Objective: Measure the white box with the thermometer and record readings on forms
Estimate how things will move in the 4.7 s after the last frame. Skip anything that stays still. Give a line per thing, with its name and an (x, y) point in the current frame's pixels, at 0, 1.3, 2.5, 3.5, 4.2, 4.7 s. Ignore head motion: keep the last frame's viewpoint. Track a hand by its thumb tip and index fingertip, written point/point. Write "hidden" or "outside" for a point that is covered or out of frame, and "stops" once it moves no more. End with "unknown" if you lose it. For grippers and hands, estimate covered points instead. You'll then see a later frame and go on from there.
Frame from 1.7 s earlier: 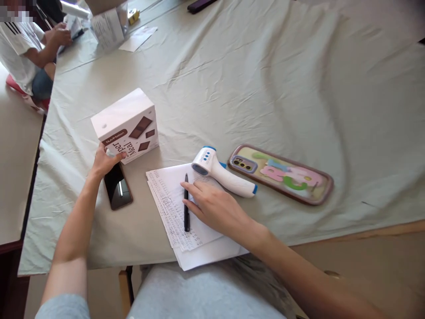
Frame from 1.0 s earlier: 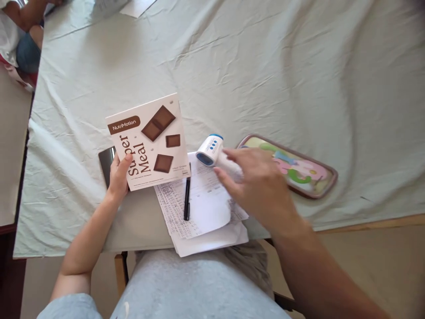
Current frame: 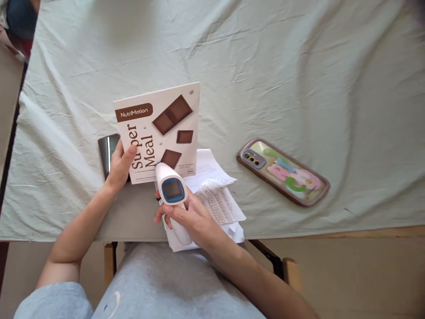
white Super Meal box: (159, 134) (161, 134) (165, 100) stops
white and blue infrared thermometer: (173, 199) (232, 196) (228, 162) stops
black pen: (185, 191) (185, 191) (178, 186) (201, 156) stops
left hand: (134, 146)/(136, 135) (135, 148)/(137, 137) (125, 128)/(105, 108) (166, 179)/(163, 166) stops
right hand: (160, 203)/(162, 194) (208, 198)/(208, 195) (194, 176)/(190, 181) (169, 153)/(178, 161) stops

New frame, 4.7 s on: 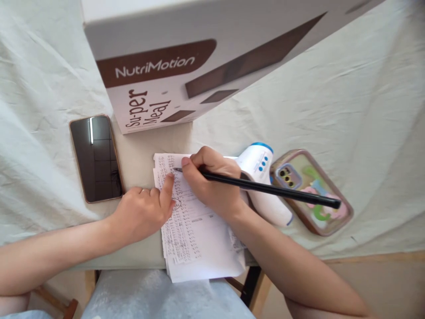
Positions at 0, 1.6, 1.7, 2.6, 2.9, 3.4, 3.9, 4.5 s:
white Super Meal box: (196, 60) (196, 60) (196, 60) (172, 62) (162, 63) (169, 142) (181, 147) (183, 149)
white and blue infrared thermometer: (260, 180) (260, 180) (260, 180) (260, 180) (260, 180) (254, 182) (369, 217) (189, 256)
black pen: (247, 185) (236, 202) (226, 213) (229, 269) stops
left hand: (173, 199)/(170, 176) (180, 209)/(173, 175) (177, 207)/(171, 174) unknown
right hand: (179, 158)/(198, 175) (187, 156)/(180, 155) (194, 162)/(174, 156) (209, 223)/(202, 198) (211, 226)/(201, 202) (254, 219)/(255, 195) (333, 257)/(309, 225) (175, 295)/(170, 248)

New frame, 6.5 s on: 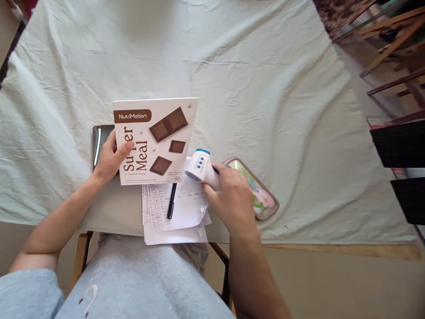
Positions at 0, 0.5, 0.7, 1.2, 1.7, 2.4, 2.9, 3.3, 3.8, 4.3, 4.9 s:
white Super Meal box: (154, 142) (167, 89) (161, 88) (154, 86) stops
black pen: (172, 200) (172, 200) (175, 197) (207, 198) (182, 156) (190, 144) (187, 146) (189, 145) (191, 147) (190, 149) (194, 151)
left hand: (131, 143)/(129, 131) (145, 126)/(121, 89) (142, 115)/(126, 81) (148, 177)/(162, 171) (165, 216)/(175, 189) (165, 190)/(168, 168) stops
right hand: (206, 180)/(208, 166) (187, 193)/(176, 183) (181, 190)/(174, 189) (192, 183)/(194, 186) (161, 149)/(163, 158) (163, 145)/(170, 155) (162, 145)/(169, 155) (163, 145)/(171, 155) (165, 146)/(171, 155) stops

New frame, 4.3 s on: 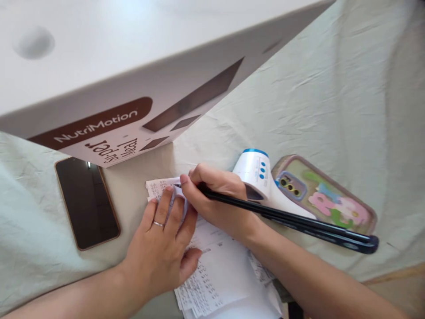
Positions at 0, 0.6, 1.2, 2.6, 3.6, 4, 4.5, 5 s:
white Super Meal box: (143, 75) (143, 75) (143, 75) (116, 107) (189, 178) (193, 177) (192, 175) (189, 173)
white and blue infrared thermometer: (266, 188) (266, 188) (266, 188) (266, 188) (335, 203) outside outside outside
black pen: (266, 211) (271, 209) (256, 223) (219, 242) (248, 305) stops
right hand: (182, 176)/(202, 195) (185, 174)/(203, 193) (185, 174)/(186, 182) (229, 250)/(197, 237) (320, 234)/(320, 204) unknown

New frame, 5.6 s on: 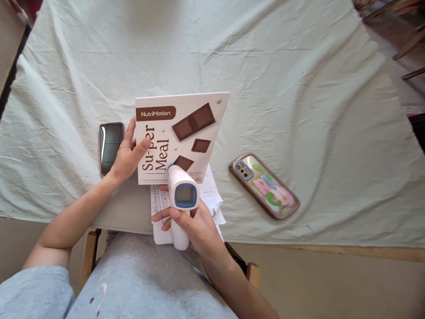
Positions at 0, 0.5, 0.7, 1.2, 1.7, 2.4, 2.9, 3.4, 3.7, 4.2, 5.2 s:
white Super Meal box: (179, 136) (178, 140) (179, 141) (172, 78) (165, 82) stops
white and blue infrared thermometer: (183, 202) (229, 169) (223, 165) stops
black pen: (187, 194) (187, 194) (187, 194) (187, 194) (179, 183) (208, 151) (205, 148) (203, 150) (205, 150) (207, 150) (209, 152)
left hand: (147, 140)/(141, 115) (150, 143)/(141, 113) (152, 146)/(148, 120) (148, 108)/(130, 76) (122, 111)/(98, 71) (172, 203)/(179, 180) (172, 201)/(174, 169) stops
right hand: (166, 206)/(171, 198) (213, 177)/(230, 174) (205, 171)/(223, 169) (211, 178)/(206, 167) (196, 179)/(190, 184) (177, 142)/(181, 151) (172, 145)/(180, 155) (171, 147)/(180, 156) (172, 146)/(181, 156) (173, 146)/(182, 156) (175, 144)/(184, 154)

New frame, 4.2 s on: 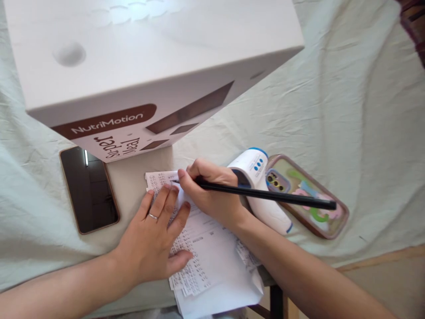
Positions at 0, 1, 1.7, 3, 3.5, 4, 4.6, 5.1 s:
white Super Meal box: (151, 75) (151, 75) (151, 75) (172, 162) (178, 166) (182, 169) (181, 166) (182, 165)
white and blue infrared thermometer: (257, 186) (257, 186) (257, 186) (257, 186) (301, 200) outside outside (216, 314)
black pen: (251, 192) (254, 195) (298, 215) outside stops
left hand: (193, 254)/(186, 204) (192, 254)/(187, 204) (187, 251)/(197, 245) (117, 183)/(108, 133) (119, 196)/(100, 134) (115, 214)/(112, 141) (114, 207)/(106, 137) (113, 201)/(110, 142)
right hand: (178, 172)/(196, 188) (181, 170)/(200, 186) (188, 164)/(190, 174) (269, 230)/(248, 210) (280, 222)/(279, 200) outside/(192, 304) outside/(185, 290) outside/(183, 282)

